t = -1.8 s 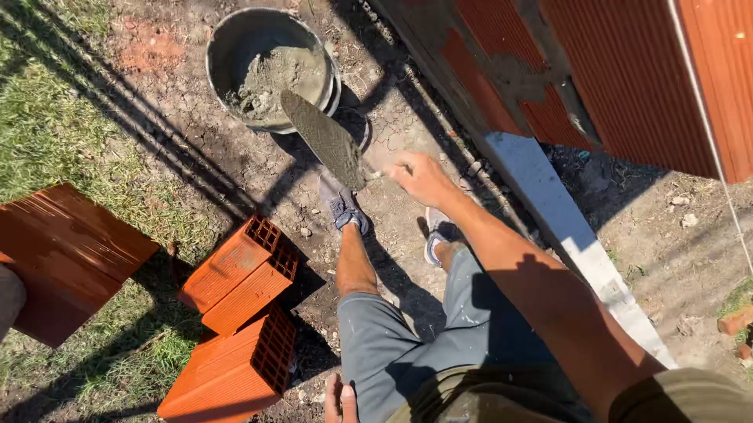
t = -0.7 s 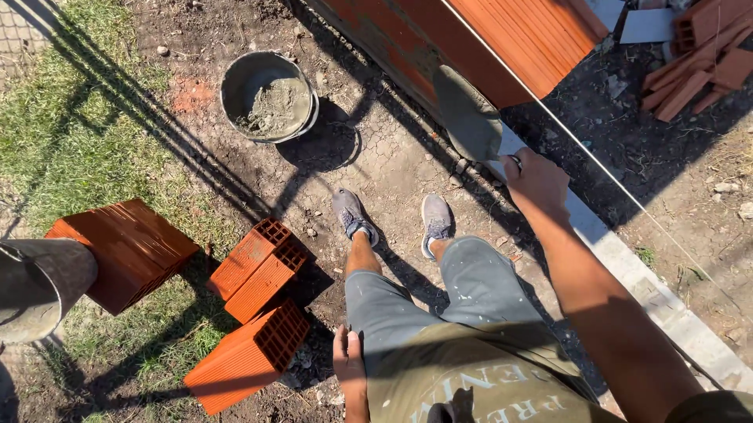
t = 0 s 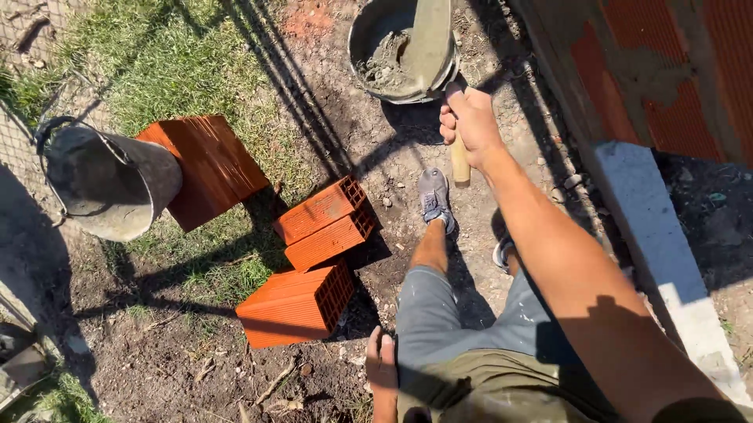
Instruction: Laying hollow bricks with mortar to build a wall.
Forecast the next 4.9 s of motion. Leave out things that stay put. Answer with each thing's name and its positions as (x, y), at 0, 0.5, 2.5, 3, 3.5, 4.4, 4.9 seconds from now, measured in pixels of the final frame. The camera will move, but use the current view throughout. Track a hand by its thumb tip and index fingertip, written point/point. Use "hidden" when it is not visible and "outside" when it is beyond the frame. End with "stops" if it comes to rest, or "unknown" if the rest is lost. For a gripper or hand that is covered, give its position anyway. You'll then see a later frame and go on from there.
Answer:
steel masonry trowel with wooden handle: (433, 53) (653, 255) (647, 182) (681, 172) (678, 179) outside outside
left hand: (385, 337)/(377, 326) (558, 206)/(548, 144) unknown
right hand: (445, 89)/(452, 106) (648, 285)/(641, 303) (683, 230)/(673, 232) (710, 220)/(696, 222) (711, 233)/(696, 237) outside outside

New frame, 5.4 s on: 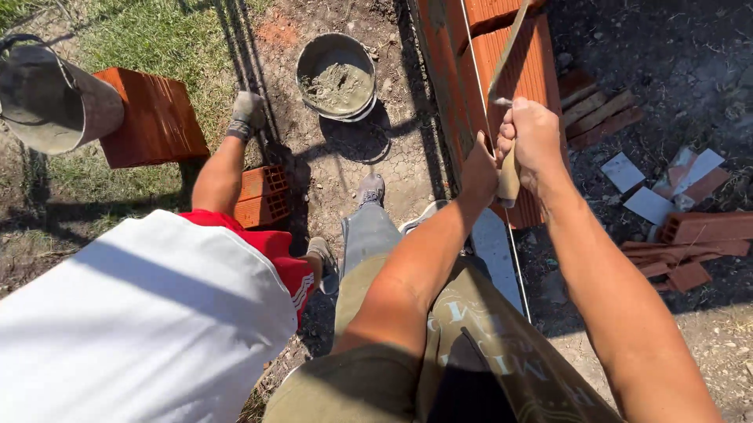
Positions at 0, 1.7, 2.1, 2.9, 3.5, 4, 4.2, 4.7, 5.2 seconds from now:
steel masonry trowel with wooden handle: (506, 61) (561, 48) (608, 17) (650, 159) (676, 249) (577, 192) (393, 132) (432, 112) (461, 199)
left hand: (512, 154)/(484, 137) (529, 154)/(479, 130) (535, 155)/(479, 131) (535, 157)/(477, 133) (532, 158)/(476, 133) (393, 184)/(373, 159) (313, 211)/(297, 196) (232, 247)/(224, 234) (275, 241)/(272, 223)
right hand: (522, 99)/(510, 117) (584, 78)/(561, 99) outside/(594, 24) unknown

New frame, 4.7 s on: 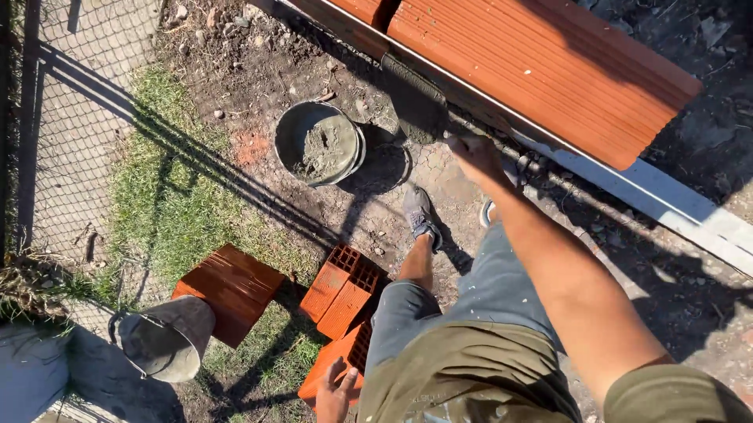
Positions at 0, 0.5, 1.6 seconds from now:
steel masonry trowel with wooden handle: (419, 108) (521, 159) (234, 238)
left hand: (355, 369)/(341, 359) (384, 346)/(369, 326) (300, 348)/(294, 342)
right hand: (450, 141)/(464, 160) (551, 193)/(563, 208) (302, 245)/(322, 265)

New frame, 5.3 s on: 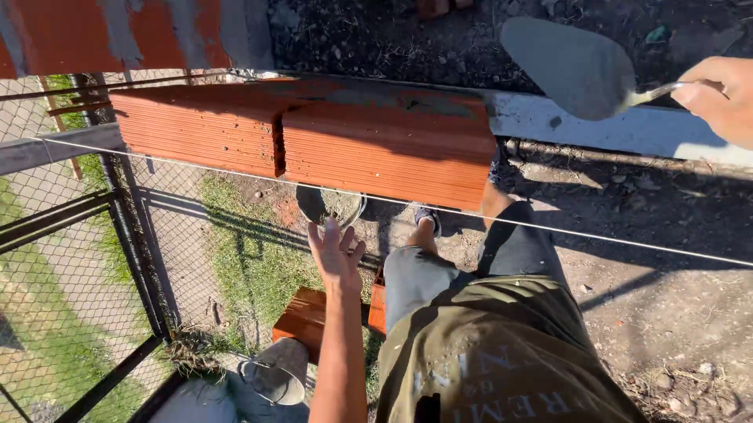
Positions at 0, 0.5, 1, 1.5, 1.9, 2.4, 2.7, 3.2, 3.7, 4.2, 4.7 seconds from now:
steel masonry trowel with wooden handle: (582, 75) (518, 63) (471, 85) (442, 83) (457, 46) outside (365, 6) (381, 78) (387, 84) (460, 15) outside
left hand: (329, 222)/(310, 223) (358, 185)/(328, 197) (379, 186)/(339, 196) (385, 186)/(348, 200) (372, 185)/(341, 184) (380, 183)/(343, 194) (389, 196)/(350, 196) (389, 203)/(351, 206) (386, 194)/(349, 194) (375, 187)/(343, 202) (374, 186)/(340, 194)
right hand: (676, 88)/(677, 90) (541, 94)/(553, 97) (491, 97)/(517, 99) (486, 96)/(501, 90) (526, 57)/(523, 79) (404, 56)/(408, 25) (414, 40)/(414, 24) (424, 99)/(428, 90) (438, 102)/(438, 92) (517, 30)/(519, 47) (574, 7)/(569, 31)

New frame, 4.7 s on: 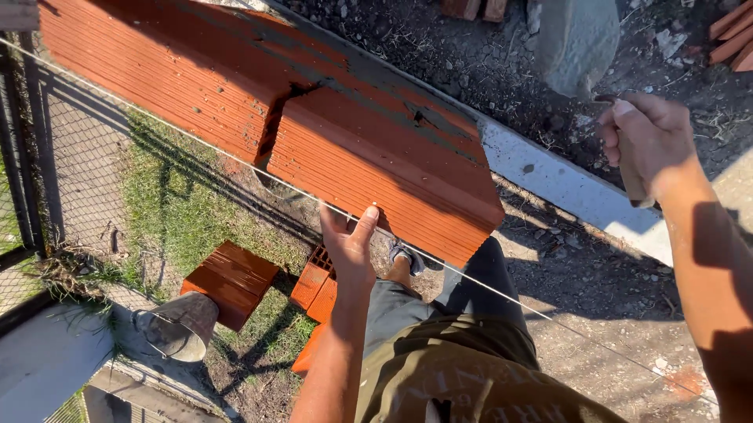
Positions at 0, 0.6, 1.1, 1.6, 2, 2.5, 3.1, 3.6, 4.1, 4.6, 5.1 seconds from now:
steel masonry trowel with wooden handle: (579, 49) (444, 285) (213, 316) (381, 165) (462, 92) (369, 79) (378, 95) (389, 108) (475, 161) (432, 126) (540, 177)
left hand: (370, 210)/(324, 196) (330, 314)/(319, 304) (335, 358)/(331, 355) (281, 285)/(243, 257) (336, 196)/(294, 183) (354, 184)/(302, 184) (353, 194)/(307, 190) (351, 191)/(303, 189) (341, 181)/(311, 174) (342, 180)/(310, 172) (341, 185)/(314, 176)
right hand: (622, 109)/(608, 128) (402, 295)/(408, 281) (213, 316)/(222, 314) unknown

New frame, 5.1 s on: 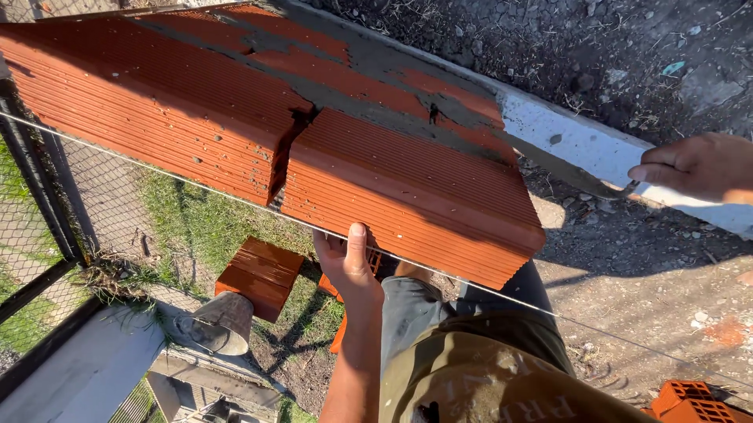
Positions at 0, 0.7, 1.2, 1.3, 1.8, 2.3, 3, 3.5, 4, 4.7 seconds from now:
steel masonry trowel with wooden handle: (571, 174) (616, 284) (536, 303) (543, 307) (538, 301) (552, 305) (508, 302) (357, 252) (323, 232) (318, 223)
left hand: (356, 229)/(327, 214) (433, 262)/(381, 180) (434, 256)/(393, 179) (435, 254)/(396, 178) (434, 252)/(397, 175) (437, 249)/(398, 175) (436, 257)/(397, 179) (401, 215)/(356, 165) (306, 179)/(322, 104) (295, 195)/(312, 118)
right hand: (632, 178)/(643, 184) (597, 342)/(569, 364) (527, 352)/(515, 361) (532, 353)/(519, 361) (513, 350)/(509, 361) (513, 347)/(506, 353) (501, 351)/(491, 360) (394, 312)/(390, 307) (342, 294)/(346, 297) (337, 280)/(337, 286)

